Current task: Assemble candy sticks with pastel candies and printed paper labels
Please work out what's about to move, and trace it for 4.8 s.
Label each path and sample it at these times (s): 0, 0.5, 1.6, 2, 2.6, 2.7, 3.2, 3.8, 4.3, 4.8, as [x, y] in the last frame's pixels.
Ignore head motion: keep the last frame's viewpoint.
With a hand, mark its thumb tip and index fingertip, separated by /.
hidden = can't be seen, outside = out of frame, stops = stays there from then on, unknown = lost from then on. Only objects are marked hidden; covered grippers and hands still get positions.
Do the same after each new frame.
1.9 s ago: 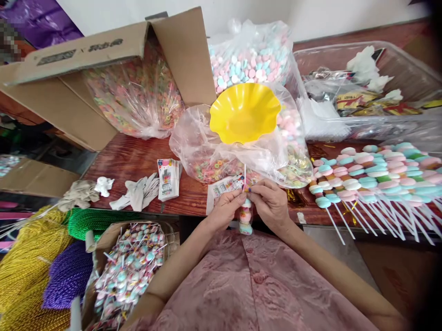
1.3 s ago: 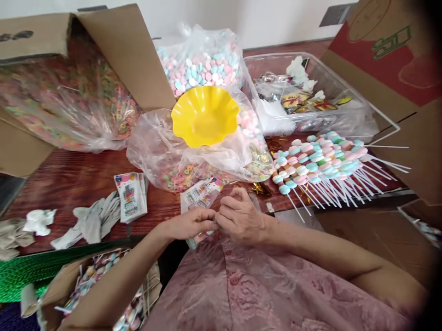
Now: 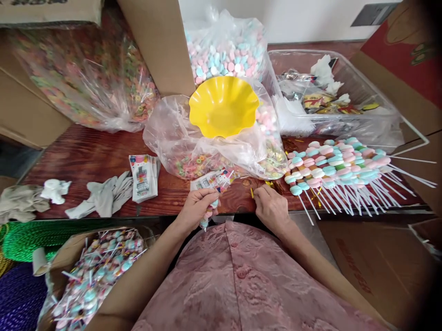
wrapped pastel candy stick: [211, 204] [220, 201] [227, 204] [231, 192] [228, 214] [221, 223] [219, 230] [216, 204] [228, 180] [201, 211]
gold twist tie: [252, 193] [236, 178] [233, 199] [232, 185] [234, 197] [235, 210] [231, 208] [226, 206] hidden hidden
left hand: [222, 194]/[220, 199] [235, 189]/[235, 194] [239, 195]/[230, 205] [238, 189]/[231, 201] [242, 210]/[230, 217] [241, 223]/[232, 226] [234, 240]/[231, 237] [231, 222]/[225, 220] [220, 175]/[225, 183] [218, 179]/[222, 196]
right hand: [256, 194]/[255, 199] [246, 186]/[233, 182] [235, 203]/[241, 208] [234, 197]/[239, 200] [242, 208]/[238, 214] [245, 219]/[236, 223] [239, 227]/[229, 231] [237, 208]/[235, 214] [236, 191]/[231, 195] [234, 189]/[227, 194]

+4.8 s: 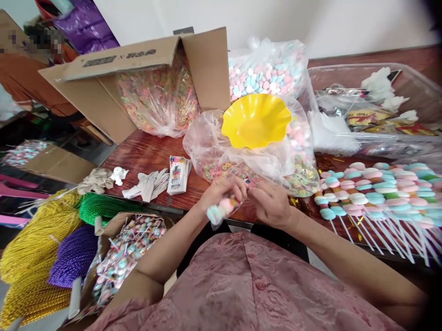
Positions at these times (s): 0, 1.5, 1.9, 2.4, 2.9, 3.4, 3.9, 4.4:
pastel candy stick with green jelly: hidden hidden hidden hidden [318, 182] [267, 189] [258, 188] [256, 192]
printed clear candy wrapper: hidden hidden hidden hidden [243, 182] [236, 184] stops
left hand: [241, 184]/[243, 200] [240, 190]/[242, 192] [238, 189]/[238, 189] [233, 191]/[236, 192] [232, 188]/[233, 192] [231, 187]/[228, 191] [230, 188]/[230, 191] [232, 190]/[233, 194]
right hand: [255, 197]/[248, 201] outside/[441, 216] [424, 221]/[430, 220] [427, 232]/[424, 233] [364, 221]/[363, 218] [306, 207]/[302, 206] [295, 204]/[291, 205] [299, 204]/[288, 200]

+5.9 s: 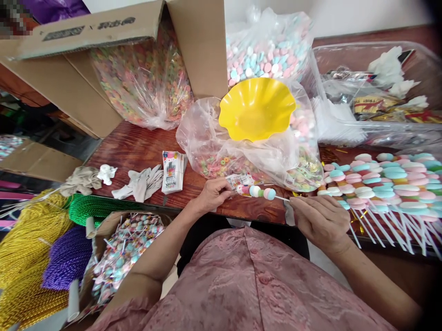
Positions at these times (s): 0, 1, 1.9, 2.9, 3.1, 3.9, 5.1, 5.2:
pastel candy stick with green jelly: [253, 191] [250, 188] [245, 192] [235, 198] [242, 204] [256, 197] [237, 217] [244, 210]
printed clear candy wrapper: [237, 182] [237, 182] [239, 184] [239, 191] [244, 200] [256, 197] [236, 219] [244, 210]
left hand: [236, 192]/[230, 195] [234, 192]/[234, 196] [253, 205]/[244, 193] [258, 197]/[259, 178] [258, 190]/[254, 193] [257, 182]/[260, 189] [260, 205]/[252, 214] [258, 206]/[250, 213]
right hand: [297, 206]/[286, 204] [296, 197]/[284, 197] [285, 191]/[280, 194] [258, 185]/[254, 190] [260, 182]/[260, 189] [261, 185]/[257, 184] [261, 199]/[260, 203] [260, 198]/[263, 205]

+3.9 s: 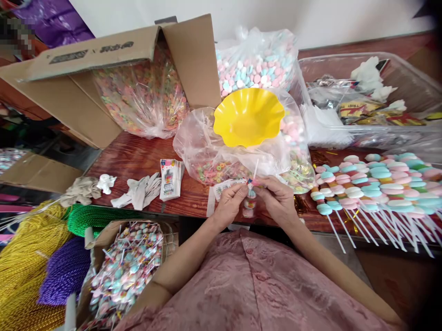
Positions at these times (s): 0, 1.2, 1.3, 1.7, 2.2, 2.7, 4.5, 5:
pastel candy stick with green jelly: [249, 200] [232, 220] [239, 213] [226, 223] [229, 217] [231, 211] [237, 211] [246, 208]
printed clear candy wrapper: [249, 200] [231, 222] [239, 213] [224, 225] [228, 218] [231, 211] [237, 211] [246, 208]
left hand: [249, 186]/[253, 193] [252, 208]/[246, 217] [252, 209]/[244, 217] [243, 212]/[236, 219] [238, 215]/[239, 222] [239, 200]/[237, 203] [247, 200]/[246, 209] [251, 205]/[246, 216]
right hand: [253, 189]/[250, 188] [255, 202]/[254, 206] [254, 201]/[257, 208] [249, 213]/[239, 209] [254, 209]/[254, 211] [277, 200]/[278, 202] unknown

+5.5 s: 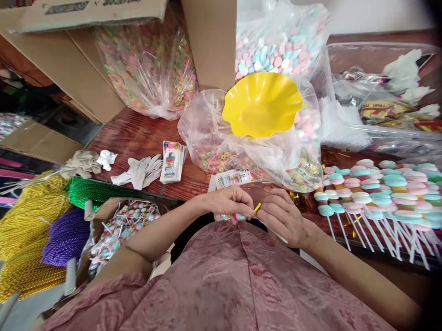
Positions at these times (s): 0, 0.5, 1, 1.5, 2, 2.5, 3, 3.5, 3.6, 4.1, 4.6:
pastel candy stick with green jelly: [236, 217] [225, 225] [252, 185] [228, 193] hidden hidden hidden hidden hidden hidden hidden
pink and blue candy stick: hidden hidden hidden hidden hidden hidden hidden [311, 186] [295, 187] [268, 184] [259, 191]
printed clear candy wrapper: [235, 217] [224, 225] [252, 183] [227, 194] hidden hidden hidden hidden hidden hidden hidden
printed clear candy wrapper: [233, 178] [233, 178] [233, 178] [233, 178] [233, 178] [239, 177] [245, 176] [243, 176] [243, 178] stops
gold twist tie: [257, 208] [255, 201] [252, 193] hidden hidden hidden hidden hidden hidden hidden hidden
left hand: [260, 217]/[247, 219] [239, 234]/[239, 228] [251, 202]/[251, 205] [231, 202]/[233, 202] [168, 227]/[170, 223] [242, 180]/[243, 182] [238, 182]/[239, 184] [236, 181]/[236, 184] [234, 182]/[235, 184] stops
right hand: [264, 218]/[255, 219] [250, 227]/[244, 229] [255, 191]/[258, 199] [231, 189]/[236, 195] [235, 211]/[232, 216] [405, 224]/[394, 218] [406, 214]/[404, 225] [336, 215]/[334, 210] [326, 212]/[324, 208] [301, 203]/[299, 204] [291, 202]/[289, 206]

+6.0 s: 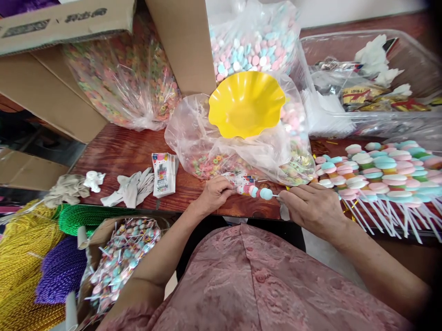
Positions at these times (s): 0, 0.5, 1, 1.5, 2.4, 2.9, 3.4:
left hand: [235, 190]/[233, 193] [236, 189]/[232, 193] [237, 192]/[233, 195] [236, 193]/[235, 195] [233, 190]/[232, 194] [239, 194]/[241, 185] [244, 195]/[243, 193]
right hand: [285, 197]/[284, 201] [295, 205]/[285, 206] [282, 201]/[278, 205] [279, 198]/[283, 206] [278, 197]/[277, 202] [272, 199]/[271, 204] [272, 198]/[270, 204]

